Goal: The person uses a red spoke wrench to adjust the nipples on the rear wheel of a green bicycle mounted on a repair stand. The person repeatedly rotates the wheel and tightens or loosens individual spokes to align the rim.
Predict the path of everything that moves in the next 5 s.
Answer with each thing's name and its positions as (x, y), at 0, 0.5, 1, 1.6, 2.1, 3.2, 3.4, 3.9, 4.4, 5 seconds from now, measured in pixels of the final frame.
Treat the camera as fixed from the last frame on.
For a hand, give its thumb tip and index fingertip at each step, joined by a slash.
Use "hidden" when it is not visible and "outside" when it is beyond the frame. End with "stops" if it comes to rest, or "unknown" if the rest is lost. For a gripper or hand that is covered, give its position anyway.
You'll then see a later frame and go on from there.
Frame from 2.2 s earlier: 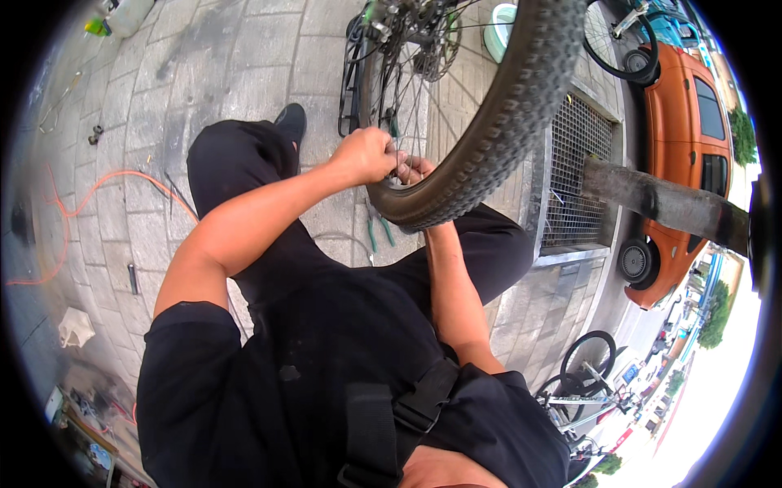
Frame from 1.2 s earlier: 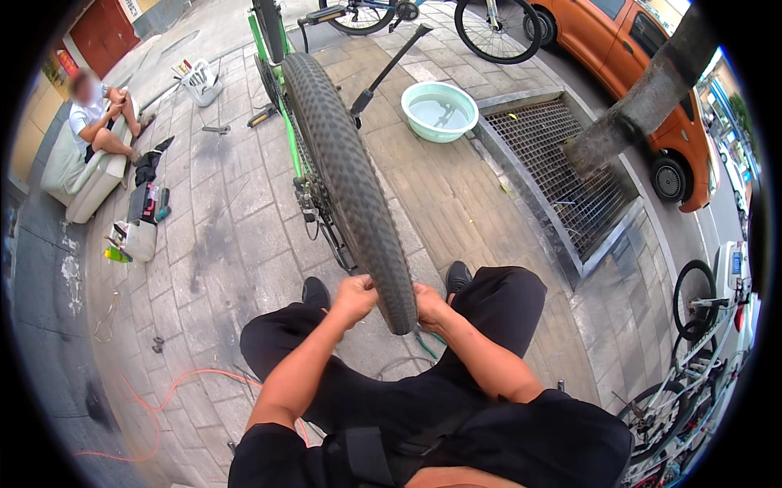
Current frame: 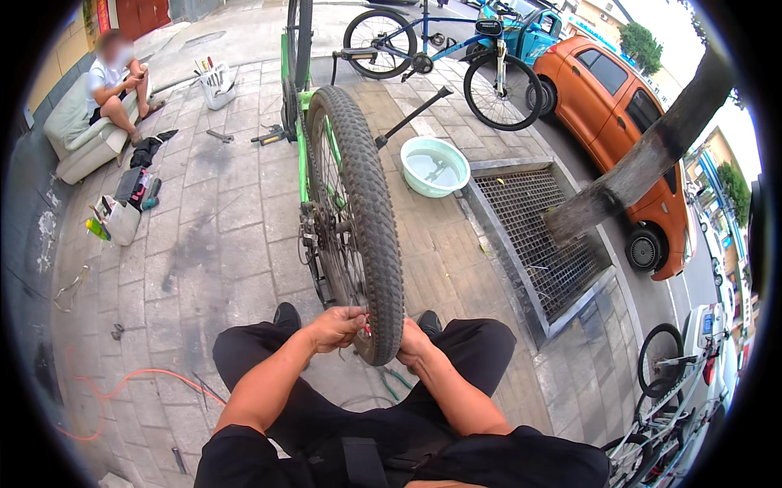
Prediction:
red spoke wrench: (367, 327) (373, 325) (377, 307) (367, 324) (371, 330) (372, 329) (371, 331) (380, 307) (371, 320) (372, 324)
left hand: (365, 318)/(375, 315) (366, 313)/(370, 310) (361, 297)/(366, 302) (362, 302)/(359, 309) (372, 316)/(365, 324) (371, 317)/(364, 322) (367, 315)/(364, 319) (367, 301)/(358, 308) (367, 301)/(357, 309) (368, 308)/(357, 316)
right hand: (373, 320)/(366, 319) (378, 324)/(373, 324) (385, 302)/(382, 309) (371, 323)/(373, 326) (373, 322)/(369, 321) (386, 321)/(376, 322) (370, 328)/(370, 325) (378, 308)/(380, 311) (373, 314)/(378, 329) (368, 323)/(371, 326)

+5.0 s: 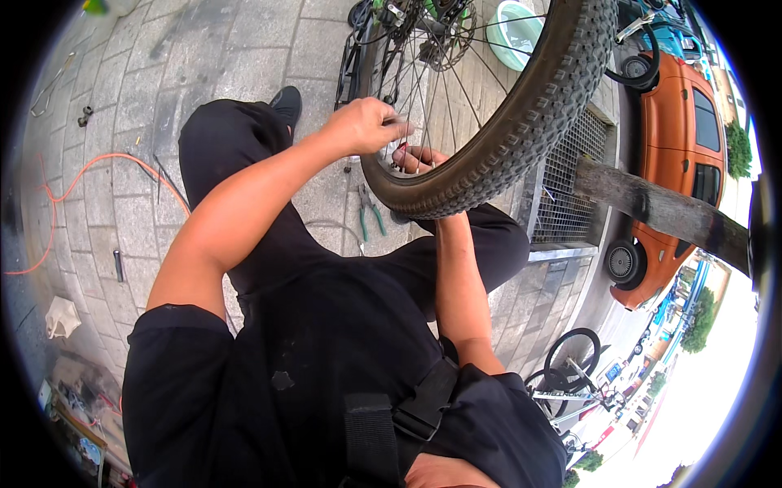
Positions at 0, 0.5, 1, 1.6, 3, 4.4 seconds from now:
left hand: (408, 133)/(387, 136) (404, 144)/(384, 143) (396, 142)/(403, 146) (407, 145)/(406, 150) (412, 117)/(402, 130) (399, 145)/(402, 141)
right hand: (401, 151)/(399, 155) (403, 154)/(398, 149) (407, 158)/(400, 149) (419, 166)/(414, 163) (409, 157)/(410, 159) (416, 155)/(410, 143)

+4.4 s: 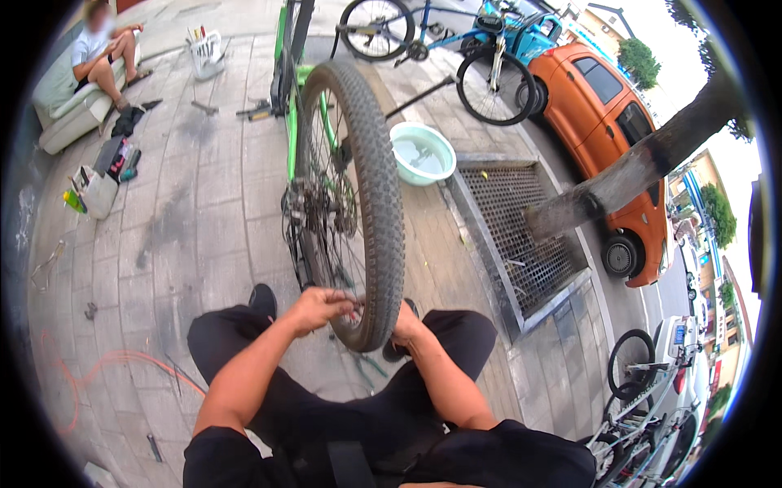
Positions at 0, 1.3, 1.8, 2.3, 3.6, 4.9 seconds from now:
left hand: (350, 305)/(353, 301) (359, 290)/(347, 298) (354, 295)/(343, 299) (355, 306)/(342, 309) stops

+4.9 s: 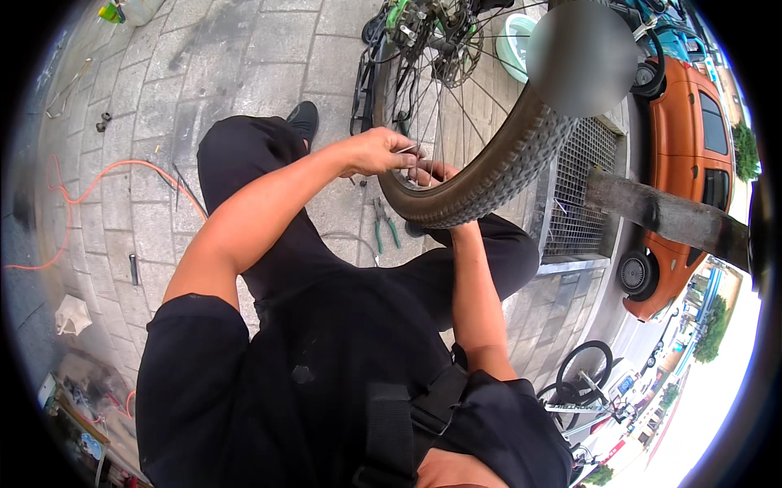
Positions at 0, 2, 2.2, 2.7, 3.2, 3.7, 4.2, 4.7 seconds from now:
small silver L-shaped tool: (404, 150) (220, 286) (311, 203) (397, 137) (404, 135) (406, 136) (400, 145) (402, 142)
left hand: (416, 162)/(421, 159) (150, 392)/(131, 426) (375, 130)/(379, 145) (419, 151)/(412, 155) (425, 149)/(416, 157) (428, 149)/(425, 149) (419, 161)/(423, 155) (418, 163)/(404, 163)

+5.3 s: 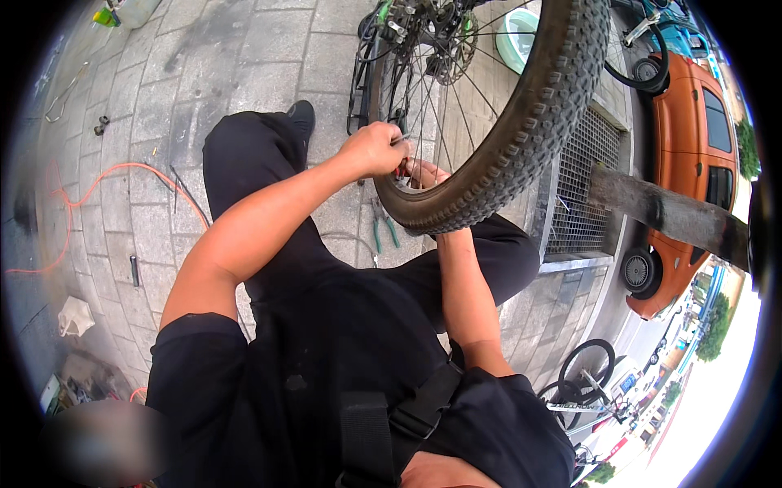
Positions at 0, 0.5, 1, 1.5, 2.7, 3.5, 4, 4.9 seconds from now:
red spoke wrench: (404, 170) (418, 161) (413, 165) (409, 168) (397, 164) hidden hidden hidden
small silver L-shaped tool: (400, 139) (400, 133) (400, 128) (401, 122) hidden hidden hidden hidden
right hand: (411, 164)/(402, 164) (427, 159)/(422, 168) (421, 164)/(415, 178) (415, 168)/(409, 172) (404, 170)/(398, 161) (404, 166)/(397, 160) (398, 166)/(392, 157) (407, 172)/(404, 163)

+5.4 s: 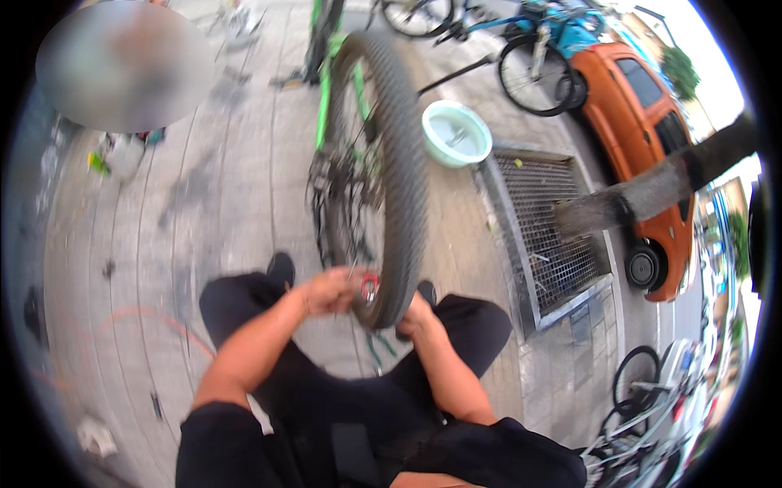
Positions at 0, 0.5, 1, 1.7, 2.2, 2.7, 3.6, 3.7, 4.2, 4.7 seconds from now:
left hand: (366, 278)/(373, 278) (374, 278)/(386, 276) (376, 283)/(378, 283) (372, 274)/(373, 279) (372, 264)/(372, 268) (372, 264)/(372, 265) (373, 279)/(375, 286) stops
right hand: (378, 282)/(367, 280) (389, 284)/(383, 280) (383, 295)/(381, 290) (377, 290)/(378, 286) (383, 281)/(381, 283) (378, 286)/(378, 287) (372, 294)/(375, 291) (371, 294)/(376, 291) (379, 293)/(379, 289) (380, 283)/(373, 280)

